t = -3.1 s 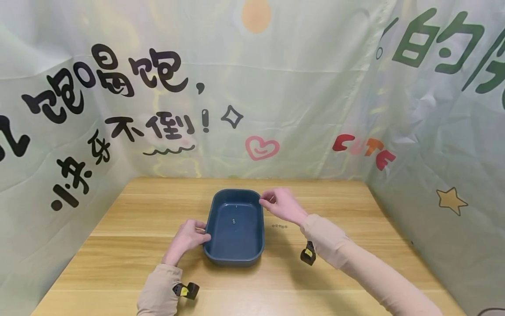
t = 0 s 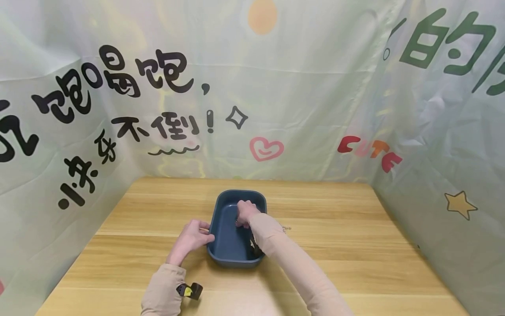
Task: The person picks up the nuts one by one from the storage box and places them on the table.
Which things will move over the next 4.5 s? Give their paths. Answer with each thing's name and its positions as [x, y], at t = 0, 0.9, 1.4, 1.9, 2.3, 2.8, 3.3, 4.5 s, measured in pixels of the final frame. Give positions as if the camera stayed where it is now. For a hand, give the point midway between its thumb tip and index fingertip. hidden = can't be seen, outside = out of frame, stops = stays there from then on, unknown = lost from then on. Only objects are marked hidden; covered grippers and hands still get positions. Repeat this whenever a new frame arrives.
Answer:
right hand: [242, 225] [241, 223] [238, 220] [242, 222] [241, 221] [240, 222] [239, 222] [247, 215]

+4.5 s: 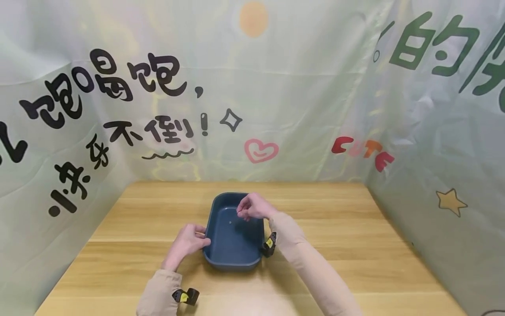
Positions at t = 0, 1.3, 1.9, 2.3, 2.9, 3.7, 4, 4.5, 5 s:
small silver metal nut: [238, 215] [277, 214] [287, 217] [289, 224] [288, 228] stops
right hand: [243, 217] [282, 213] [292, 217] [294, 225] [292, 230] [293, 230] [293, 229] [296, 225] [300, 221]

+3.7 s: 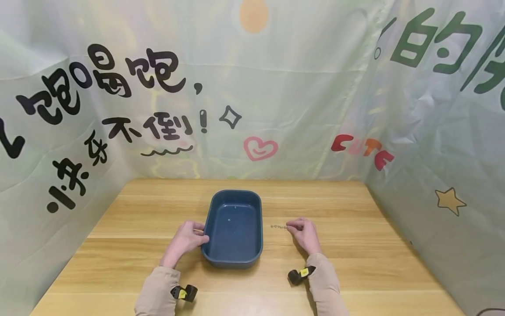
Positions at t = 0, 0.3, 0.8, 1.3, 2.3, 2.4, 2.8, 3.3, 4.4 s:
right hand: [291, 228] [291, 227] [294, 223] [298, 219] [281, 209] [277, 207] [266, 203] [252, 203] [235, 215]

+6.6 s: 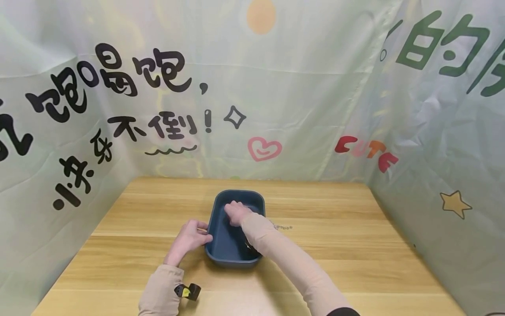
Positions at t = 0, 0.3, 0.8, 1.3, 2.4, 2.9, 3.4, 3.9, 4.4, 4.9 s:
small silver metal nut: hidden hidden hidden [227, 215] [246, 200] [265, 199] [281, 204] [291, 213] [295, 221] [294, 225]
right hand: [235, 221] [232, 219] [232, 221] [233, 216] [251, 204] [270, 201] [286, 206] [296, 213] [301, 220] [300, 224]

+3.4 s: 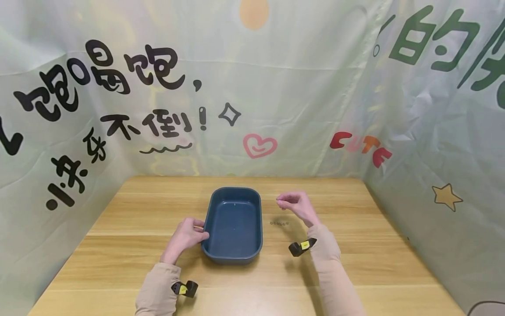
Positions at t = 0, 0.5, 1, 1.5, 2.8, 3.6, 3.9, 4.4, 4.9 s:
small silver metal nut: [277, 201] [287, 209] [291, 217] [290, 221] stops
right hand: [282, 202] [292, 209] [296, 216] [295, 220] [294, 224] [295, 225] [295, 223] [301, 213] [297, 211]

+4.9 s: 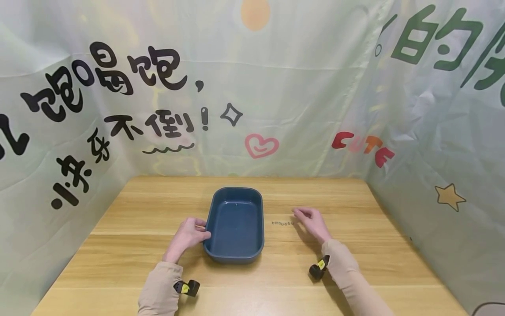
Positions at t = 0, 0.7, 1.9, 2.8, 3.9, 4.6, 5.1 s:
right hand: [298, 211] [285, 203] [249, 201] [243, 202] [241, 204] stops

